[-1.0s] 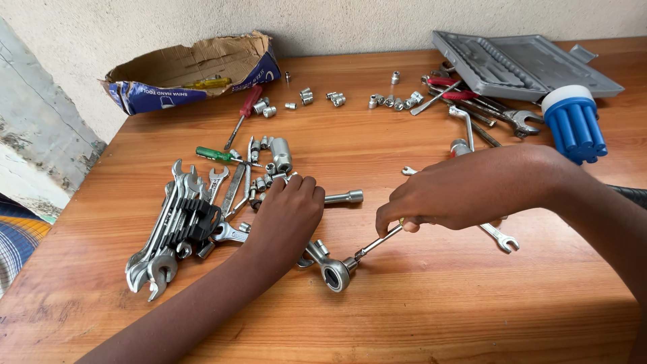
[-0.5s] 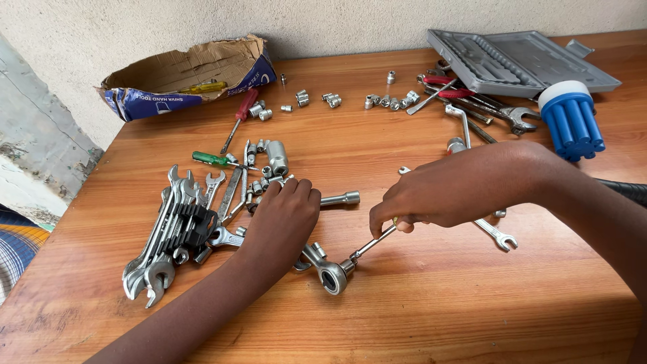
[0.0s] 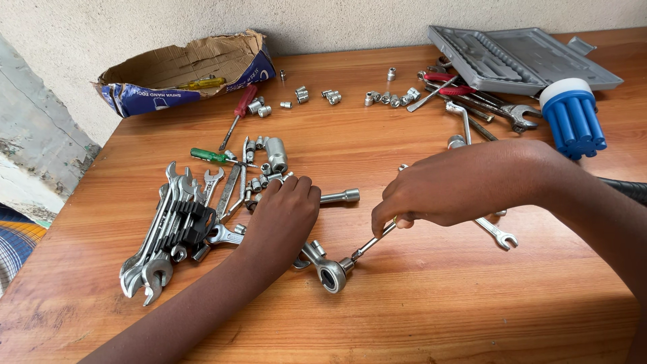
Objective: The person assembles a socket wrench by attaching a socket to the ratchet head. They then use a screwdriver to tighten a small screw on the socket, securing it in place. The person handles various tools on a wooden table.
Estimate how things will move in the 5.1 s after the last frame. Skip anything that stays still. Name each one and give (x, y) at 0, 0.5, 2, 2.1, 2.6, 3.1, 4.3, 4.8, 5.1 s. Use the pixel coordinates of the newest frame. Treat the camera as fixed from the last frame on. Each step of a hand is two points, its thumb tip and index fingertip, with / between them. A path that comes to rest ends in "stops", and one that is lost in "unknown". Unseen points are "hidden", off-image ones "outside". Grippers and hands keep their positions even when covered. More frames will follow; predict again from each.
yellow-handled screwdriver: (392, 225) (379, 232) (378, 207) (375, 205) (376, 200) (381, 201) (398, 207) (409, 206) (413, 207)
right hand: (422, 212)/(383, 232) (415, 232)/(380, 240) (375, 259)/(379, 257) (382, 257)/(384, 251) (380, 255)/(379, 251) (379, 253)/(382, 246) (376, 245)/(379, 245) (373, 237)/(365, 234) (376, 240)/(374, 237)

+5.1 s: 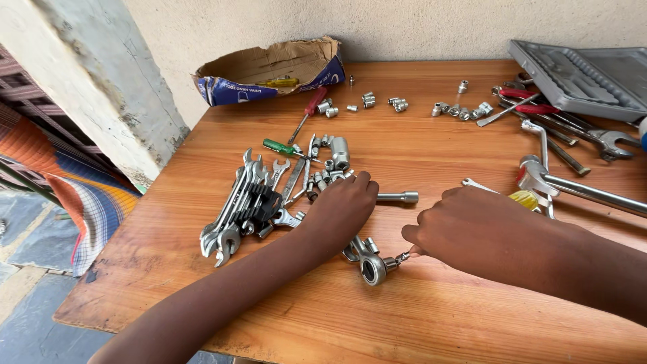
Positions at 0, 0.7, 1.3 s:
yellow-handled screwdriver: (485, 218) (483, 233) (460, 233)
right hand: (440, 246)/(438, 242) (428, 264)/(426, 257) (438, 263)/(439, 268)

